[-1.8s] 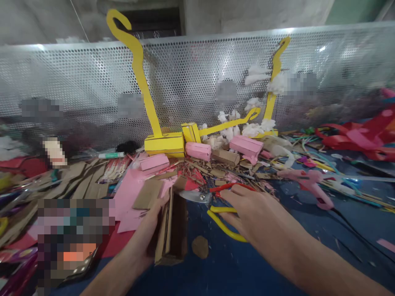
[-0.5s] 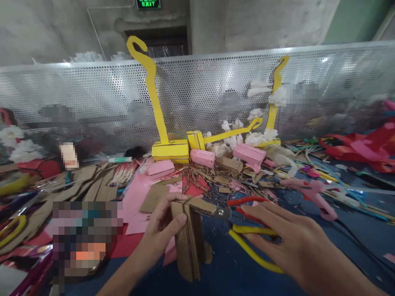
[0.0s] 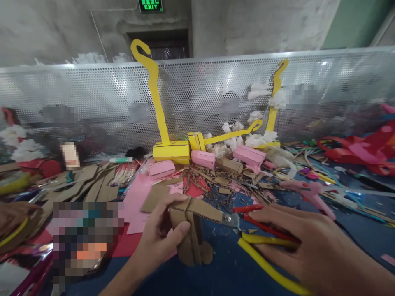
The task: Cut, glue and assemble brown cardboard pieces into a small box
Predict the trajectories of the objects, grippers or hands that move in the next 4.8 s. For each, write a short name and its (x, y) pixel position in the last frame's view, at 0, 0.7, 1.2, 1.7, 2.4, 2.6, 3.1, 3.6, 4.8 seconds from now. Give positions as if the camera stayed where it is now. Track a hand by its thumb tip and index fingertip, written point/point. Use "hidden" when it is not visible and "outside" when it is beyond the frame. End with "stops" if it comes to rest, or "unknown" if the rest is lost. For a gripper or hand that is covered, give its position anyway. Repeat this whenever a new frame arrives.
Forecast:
small brown cardboard box: (188, 229) (178, 206) (192, 220) (197, 226) (197, 225) (197, 224) (195, 218) (164, 214) (192, 227)
red and yellow scissors: (252, 231) (241, 209) (251, 209) stops
left hand: (187, 221)/(185, 201) (186, 215)/(176, 190) (192, 228)/(192, 204) (195, 234)/(197, 208) (195, 235)/(197, 208) (196, 234)/(198, 208) (195, 228)/(194, 202) (170, 195)/(182, 195) (190, 205)/(200, 205)
right hand: (260, 237)/(246, 221) (243, 207)/(246, 209) (205, 214)/(207, 227) (210, 218)/(215, 233) (209, 217)/(215, 233) (210, 218)/(217, 236) (212, 214)/(216, 228) (218, 195)/(219, 206) (213, 215)/(211, 221)

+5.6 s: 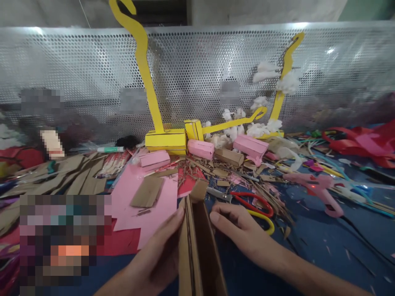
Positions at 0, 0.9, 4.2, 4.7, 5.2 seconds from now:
small brown cardboard box: (199, 247) (192, 239) (175, 228) (171, 220) (178, 225)
pink hot glue gun: (318, 187) (318, 187) (228, 200) (232, 185) (223, 196)
left hand: (187, 211)/(202, 213) (185, 207)/(197, 212) (177, 198)/(186, 206) (169, 204)/(187, 206) (174, 204)/(189, 209)
right hand: (209, 214)/(213, 233) (238, 217)/(240, 222) (226, 210)/(240, 217) (227, 197)/(250, 210) (223, 204)/(231, 212)

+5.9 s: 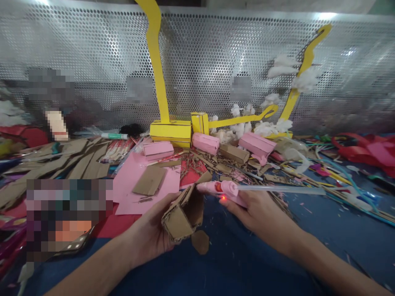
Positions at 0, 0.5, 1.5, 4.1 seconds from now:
pink hot glue gun: (223, 190) (224, 189) (225, 185) (330, 189)
right hand: (222, 197)/(233, 210) (223, 196)/(232, 208) (224, 194)/(235, 205) (243, 173)/(242, 165)

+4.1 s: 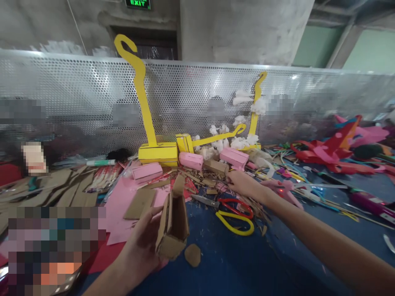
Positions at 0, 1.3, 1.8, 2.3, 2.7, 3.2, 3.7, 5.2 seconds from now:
small brown cardboard box: hidden (182, 246) (179, 246) (178, 246) (177, 246) (176, 242) (182, 238) (183, 234)
right hand: (225, 184)/(224, 177) (199, 214)/(194, 214) (199, 211)/(198, 211) (199, 211)/(199, 212) (199, 211)/(200, 214) (199, 210)/(200, 213) (198, 213)/(201, 215) (202, 213)/(202, 219)

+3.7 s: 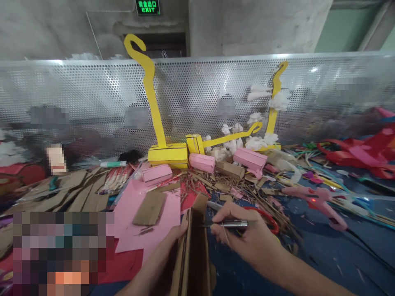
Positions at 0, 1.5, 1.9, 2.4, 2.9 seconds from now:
silver craft knife: (230, 224) (237, 231) (236, 231) (237, 235) (236, 232)
left hand: (194, 220)/(201, 244) (186, 222)/(191, 215) (190, 219)/(195, 214) (197, 219)/(207, 222) (197, 220)/(212, 237)
right hand: (213, 226)/(217, 228) (218, 228)/(218, 235) stops

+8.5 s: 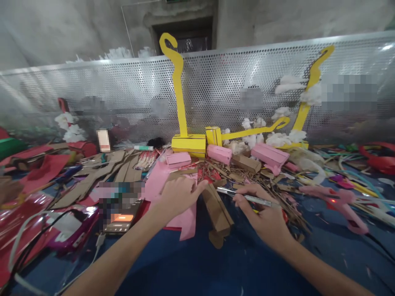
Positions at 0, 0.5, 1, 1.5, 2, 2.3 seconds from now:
small brown cardboard box: (217, 209) (214, 209) (224, 217) (223, 217) (215, 205) (203, 200)
silver craft knife: (247, 197) (252, 198) (263, 188) (236, 203) (250, 202) (250, 196)
left hand: (207, 182)/(193, 197) (219, 205)/(204, 193) (223, 211)/(214, 189) (221, 210)/(214, 188) (210, 190)/(208, 183) (202, 183)/(211, 187)
right hand: (238, 196)/(237, 196) (239, 195)/(239, 193) (251, 182)/(248, 180) (228, 211)/(235, 216) (243, 207)/(232, 195) (256, 189)/(235, 187)

